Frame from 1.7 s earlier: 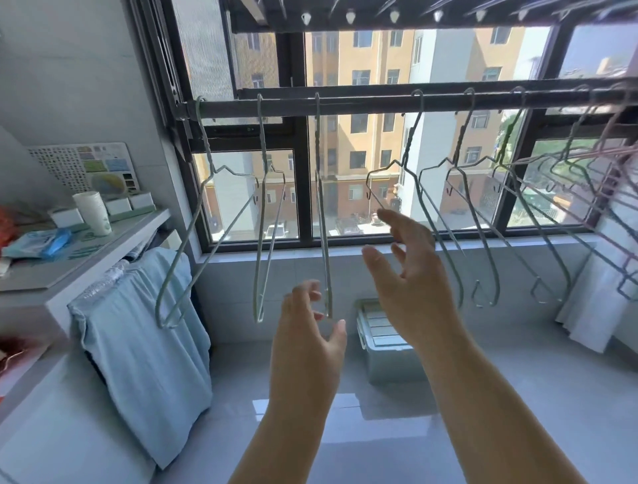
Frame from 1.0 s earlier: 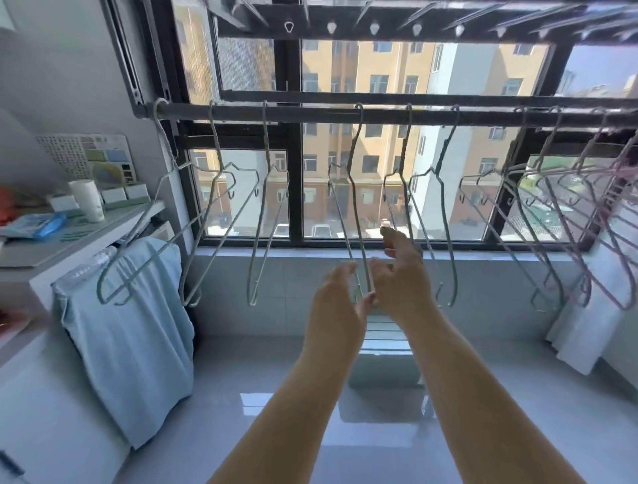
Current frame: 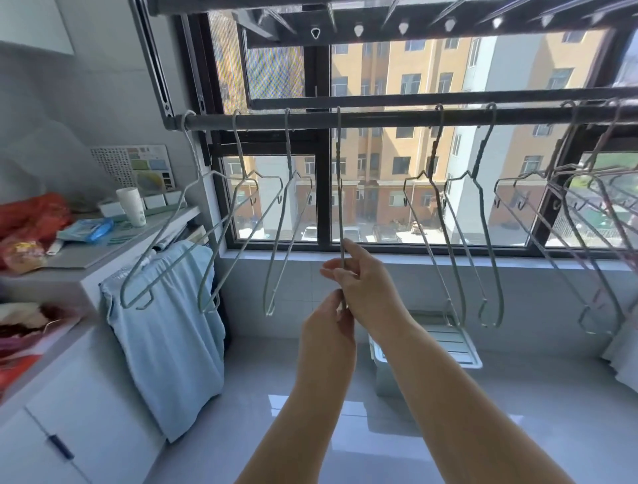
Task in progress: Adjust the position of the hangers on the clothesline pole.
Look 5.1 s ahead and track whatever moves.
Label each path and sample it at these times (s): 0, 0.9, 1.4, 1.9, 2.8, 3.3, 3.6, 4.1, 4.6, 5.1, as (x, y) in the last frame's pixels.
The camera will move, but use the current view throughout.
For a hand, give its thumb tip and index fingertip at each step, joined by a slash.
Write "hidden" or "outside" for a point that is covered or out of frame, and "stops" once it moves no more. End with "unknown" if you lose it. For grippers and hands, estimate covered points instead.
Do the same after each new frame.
pale green wire hanger: (341, 215) (339, 227) stops
pale green wire hanger: (436, 230) (436, 230) (429, 224) (393, 222) (393, 230) stops
pale green wire hanger: (476, 230) (476, 230) (476, 230) (476, 230) (491, 227) (456, 225) (445, 224) (446, 231) stops
pale green wire hanger: (558, 230) (558, 230) (558, 230) (558, 230) (558, 230) (558, 230) (558, 230) (577, 233) (534, 227) (491, 226)
left hand: (345, 304)/(358, 298) (362, 320)/(341, 289) (452, 319)/(448, 293) (415, 312)/(411, 284) (514, 319)/(505, 292) (498, 320)/(487, 297) (484, 319)/(474, 294) (628, 332)/(582, 286) (585, 320)/(587, 308) (543, 325)/(549, 314)
right hand: (339, 271)/(342, 237) (362, 260)/(371, 225) (436, 279)/(427, 261) (405, 272)/(398, 245) (492, 283)/(491, 263) (465, 284)/(466, 250) (455, 281)/(458, 248) (596, 283)/(592, 263) (563, 286)/(552, 253) (525, 289)/(515, 253)

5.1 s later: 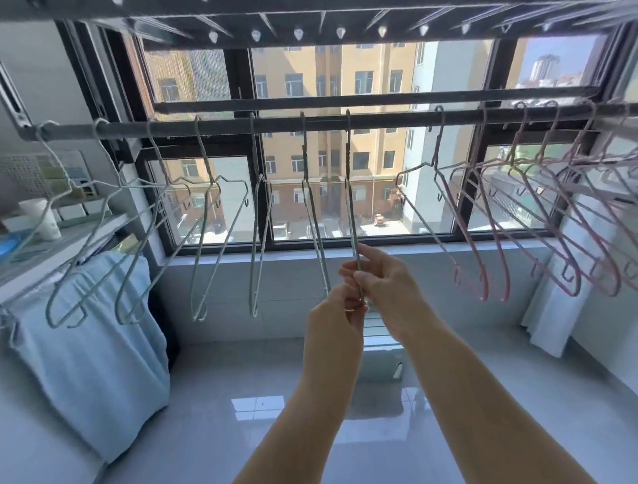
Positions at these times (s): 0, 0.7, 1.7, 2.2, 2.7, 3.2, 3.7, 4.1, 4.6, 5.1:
pink wire hanger: (444, 218) (432, 212) (397, 213) (398, 220) stops
pink wire hanger: (478, 218) (478, 218) (478, 218) (473, 215) (446, 205) (443, 208) (448, 214) (440, 218) stops
pink wire hanger: (526, 215) (526, 215) (526, 215) (526, 215) (526, 215) (526, 215) (526, 215) (515, 203) (479, 207) (472, 211)
left hand: (366, 304)/(370, 294) (426, 306)/(424, 273) (435, 298)/(448, 296) (507, 284)/(501, 248) (496, 281)/(491, 248) (491, 280)/(490, 246) (503, 292)/(476, 250) (565, 290)/(551, 277) (551, 288)/(548, 291) (549, 293)/(536, 284)
right hand: (356, 274)/(355, 243) (447, 251)/(466, 218) (416, 251)/(410, 225) (502, 237)/(507, 216) (469, 260)/(463, 230) (468, 258)/(460, 231) (504, 249)/(503, 221) (539, 250)/(526, 236) (515, 251)/(501, 227) (535, 244)/(530, 221)

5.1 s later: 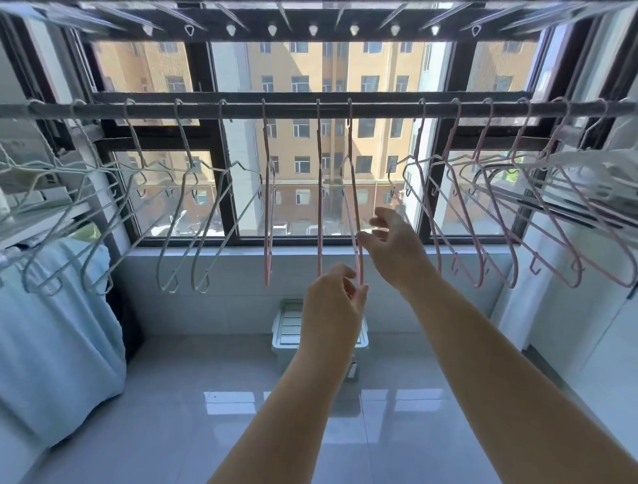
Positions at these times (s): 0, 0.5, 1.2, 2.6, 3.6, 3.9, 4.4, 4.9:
pink wire hanger: (417, 200) (420, 201) (386, 204) (397, 206) stops
pink wire hanger: (483, 208) (483, 208) (483, 208) (483, 208) (483, 208) (490, 201) (477, 197) (459, 200)
left hand: (366, 280)/(358, 270) (438, 283)/(439, 272) (399, 278)/(399, 269) (479, 272)/(483, 266) (495, 283)/(490, 265) (532, 280)/(507, 247) (503, 271)/(507, 256) (494, 271)/(493, 258)
right hand: (358, 232)/(369, 212) (427, 246)/(415, 230) (383, 242)/(385, 223) (470, 256)/(465, 230) (510, 223)/(513, 195) (512, 239)/(522, 213) (493, 239)/(485, 216) (477, 243)/(471, 219)

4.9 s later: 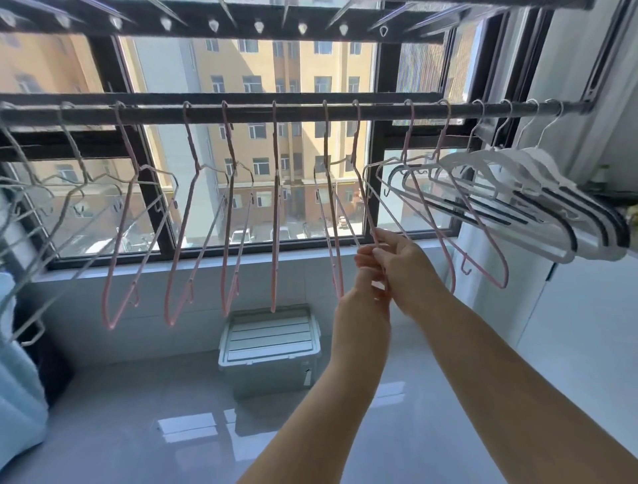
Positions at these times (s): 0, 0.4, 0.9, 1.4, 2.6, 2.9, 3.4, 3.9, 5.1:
pink wire hanger: (417, 210) (417, 210) (417, 210) (417, 210) (424, 211) (428, 207) (406, 206) (394, 207) (414, 212)
pink wire hanger: (457, 210) (457, 210) (457, 210) (457, 210) (457, 210) (457, 210) (457, 210) (457, 210) (472, 197)
left hand: (385, 284)/(385, 270) (386, 299)/(378, 285) (346, 299)/(334, 265) (335, 292)/(330, 266) (465, 284)/(446, 256) (460, 253)/(438, 245) (437, 258)/(438, 243) (423, 257)/(427, 244) (485, 232)/(483, 214)
right hand: (373, 253)/(369, 228) (379, 236)/(382, 203) (328, 253)/(336, 235) (320, 254)/(315, 251) (458, 275)/(454, 253) (458, 276)/(444, 259) (434, 283)/(429, 251) (417, 284)/(407, 255) (492, 245)/(476, 223)

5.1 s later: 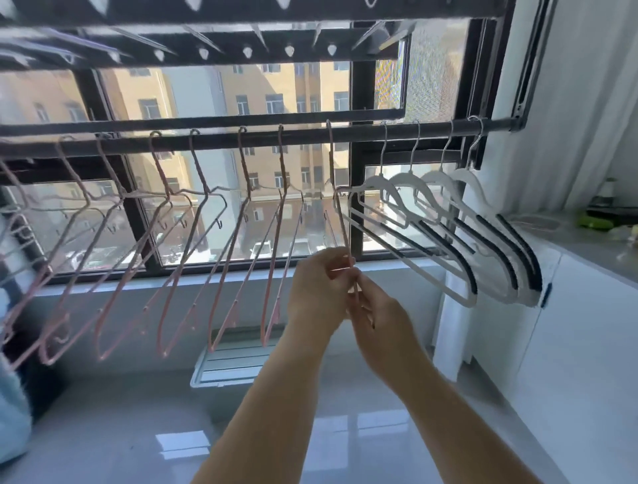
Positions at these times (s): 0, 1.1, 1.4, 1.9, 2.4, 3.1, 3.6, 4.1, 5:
white hanger with black grips: (409, 232) (389, 225) (376, 218) (396, 222) (451, 222) stops
white hanger with black grips: (444, 228) (444, 228) (444, 228) (431, 227) (404, 217) (374, 220) (388, 219) (397, 220) (408, 219)
white hanger with black grips: (474, 226) (474, 226) (474, 226) (474, 226) (470, 223) (470, 222) (475, 214) (460, 214) (434, 217)
left hand: (353, 271)/(354, 250) (401, 233)/(389, 235) (391, 236)/(400, 236) (406, 215)/(383, 181) (431, 236)/(423, 220) (386, 230)/(380, 209) (394, 231)/(389, 207) (410, 234)/(401, 210) (450, 250)/(413, 220)
right hand: (348, 289)/(341, 262) (412, 265)/(406, 279) (390, 262)/(375, 251) (478, 239)/(477, 212) (550, 299)/(532, 280) (440, 321)/(428, 279) (499, 252)/(496, 215) (490, 242)/(481, 222) (448, 232)/(439, 240)

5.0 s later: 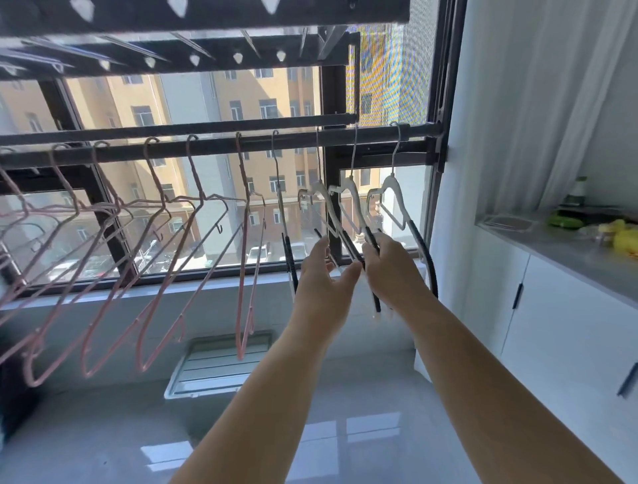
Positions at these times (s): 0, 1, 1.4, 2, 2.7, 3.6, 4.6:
white hanger with black grips: (286, 239) (286, 239) (286, 239) (286, 239) (286, 239) (249, 245) (240, 247)
white hanger with black grips: (331, 228) (324, 229) (321, 229) (315, 229) (332, 225) (355, 238) (355, 238)
white hanger with black grips: (359, 225) (378, 233) (367, 227) (370, 227) (373, 221) (383, 234) (383, 234)
left hand: (360, 259)/(329, 229) (339, 263)/(325, 233) (336, 263)/(323, 236) (330, 263)/(321, 237) (345, 259)/(337, 228) (231, 328)/(228, 297) (238, 341)/(238, 302)
right hand: (368, 240)/(364, 248) (429, 233)/(416, 229) (381, 231)/(377, 195) (392, 238)/(382, 218) (343, 214)/(351, 183) (289, 280)/(294, 239) (305, 273)/(301, 262)

